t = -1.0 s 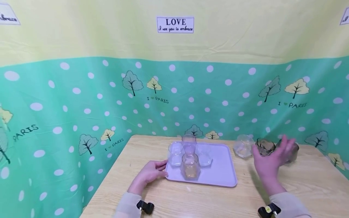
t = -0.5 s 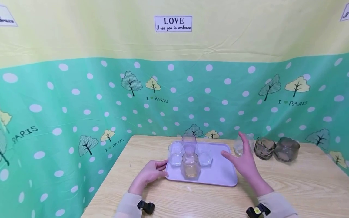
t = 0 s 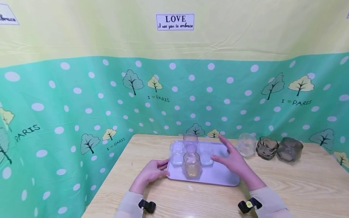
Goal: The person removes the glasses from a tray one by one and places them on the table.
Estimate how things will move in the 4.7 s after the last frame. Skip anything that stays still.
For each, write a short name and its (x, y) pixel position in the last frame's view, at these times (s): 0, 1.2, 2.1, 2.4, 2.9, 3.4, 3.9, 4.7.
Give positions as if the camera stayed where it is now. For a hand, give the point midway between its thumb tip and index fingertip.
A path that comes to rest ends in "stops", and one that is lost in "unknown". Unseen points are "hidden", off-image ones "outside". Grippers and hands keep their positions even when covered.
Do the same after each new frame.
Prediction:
clear faceted glass: (206, 155) (206, 154) (207, 154) (206, 154) (207, 154) (210, 151) (221, 151) (256, 154)
right hand: (215, 146) (205, 149) (205, 150) (206, 150) (206, 150) (210, 147) (222, 144) (261, 150)

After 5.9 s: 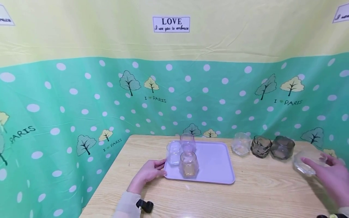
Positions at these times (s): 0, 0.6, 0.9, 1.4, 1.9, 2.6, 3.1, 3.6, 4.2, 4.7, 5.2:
clear faceted glass: (309, 162) (311, 153) (307, 151) (306, 150) (305, 152) (305, 152) stops
right hand: (317, 159) (320, 149) (316, 149) (315, 149) (313, 149) (313, 149) (316, 148) (315, 143) (287, 142) (222, 143) (198, 155)

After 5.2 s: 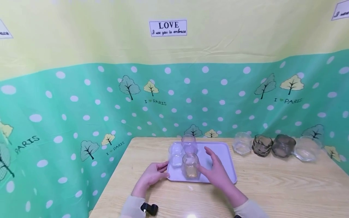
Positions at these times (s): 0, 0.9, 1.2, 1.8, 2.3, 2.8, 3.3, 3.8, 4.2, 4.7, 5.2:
amber faceted glass: (191, 166) (191, 166) (191, 167) (191, 166) (190, 166) (191, 166) (192, 166) (196, 166) (205, 165) (225, 162) (238, 162)
right hand: (200, 157) (191, 162) (191, 160) (191, 161) (190, 162) (190, 161) (191, 162) (196, 160) (206, 161) (227, 159) (241, 158)

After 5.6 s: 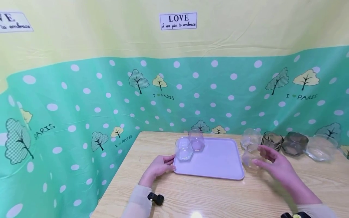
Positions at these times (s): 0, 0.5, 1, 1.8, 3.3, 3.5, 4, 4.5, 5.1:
right hand: (256, 153) (259, 153) (258, 154) (258, 154) (258, 142) (246, 143) (213, 149) (202, 141) (197, 135)

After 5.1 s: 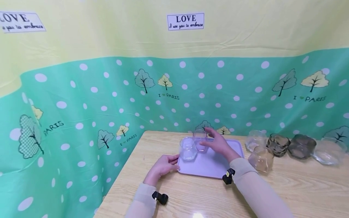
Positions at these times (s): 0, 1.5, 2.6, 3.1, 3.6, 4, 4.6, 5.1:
pink faceted glass: (201, 140) (201, 141) (204, 143) (204, 145) (207, 147) (214, 149) (241, 152) (274, 150)
right hand: (202, 135) (199, 136) (203, 138) (205, 140) (208, 141) (216, 145) (245, 148) (281, 146)

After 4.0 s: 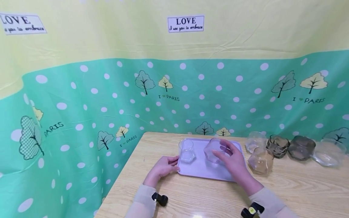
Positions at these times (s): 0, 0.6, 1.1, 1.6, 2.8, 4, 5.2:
pink faceted glass: (214, 150) (241, 153) (274, 151) (292, 154) (287, 164) stops
right hand: (216, 146) (245, 149) (281, 147) (300, 150) (294, 157) (292, 157) (297, 151)

